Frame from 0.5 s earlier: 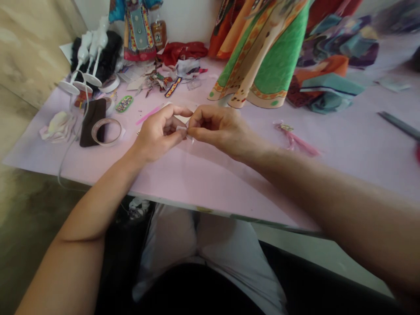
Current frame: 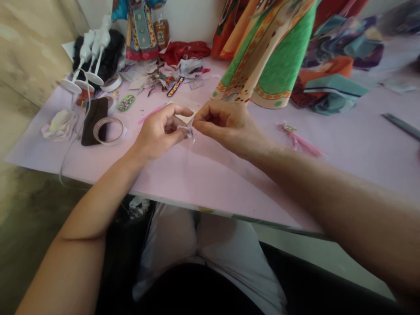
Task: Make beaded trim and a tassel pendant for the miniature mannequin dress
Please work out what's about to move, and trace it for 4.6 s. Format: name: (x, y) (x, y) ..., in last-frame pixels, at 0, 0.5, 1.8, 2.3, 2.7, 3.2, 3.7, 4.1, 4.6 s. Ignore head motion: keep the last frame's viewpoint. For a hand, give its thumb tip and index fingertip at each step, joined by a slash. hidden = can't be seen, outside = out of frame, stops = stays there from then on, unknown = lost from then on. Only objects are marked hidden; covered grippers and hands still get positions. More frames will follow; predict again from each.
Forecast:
white patterned trim strip: (186, 130) (187, 132) (187, 132) (187, 131) (187, 131) (189, 130) (189, 127) (189, 126) (191, 112)
left hand: (193, 133)/(190, 116) (188, 134)/(191, 116) (186, 129)/(188, 115) (187, 123)/(189, 119) (185, 125)/(189, 119) (186, 128)/(188, 119) (183, 125)/(182, 116) (191, 117)/(183, 118) (186, 119)/(176, 117)
right hand: (188, 126)/(200, 129) (182, 132)/(197, 133) (186, 136)/(192, 135) (190, 132)/(197, 134) (189, 134)/(195, 136) (191, 132)/(197, 134) (190, 124)/(198, 127) (189, 123)/(198, 124) (196, 110)/(203, 117)

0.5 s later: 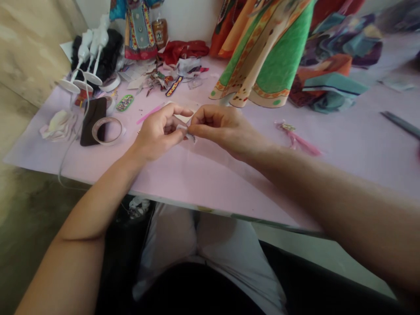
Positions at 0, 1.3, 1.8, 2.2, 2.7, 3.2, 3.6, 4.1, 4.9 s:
white patterned trim strip: (186, 131) (185, 131) (186, 131) (186, 131) (187, 130) (187, 127) (187, 126) (189, 111) (187, 102)
left hand: (187, 133)/(190, 116) (184, 128)/(187, 115) (186, 123)/(187, 119) (184, 125)/(187, 119) (185, 127)/(187, 119) (181, 124)/(181, 115) (189, 116)/(181, 118) (185, 119)/(174, 116) (178, 110)/(165, 112)
right hand: (180, 131)/(195, 132) (185, 136)/(191, 134) (189, 131)/(195, 133) (188, 133)/(193, 135) (189, 131)/(195, 133) (188, 123)/(196, 126) (188, 122)/(197, 123) (194, 109)/(201, 116) (202, 93)/(211, 106)

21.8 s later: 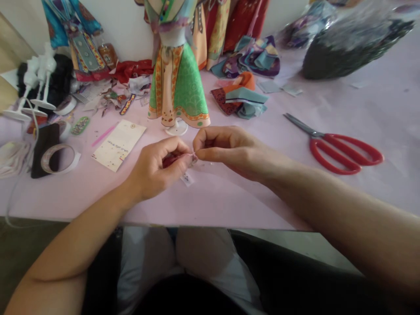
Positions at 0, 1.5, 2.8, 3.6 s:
left hand: (192, 159)/(189, 163) (187, 157)/(179, 156) (187, 152)/(184, 152) (193, 150)/(186, 148)
right hand: (191, 156)/(199, 156) (192, 157)/(199, 156) (190, 151)/(200, 155) (190, 144)/(200, 149)

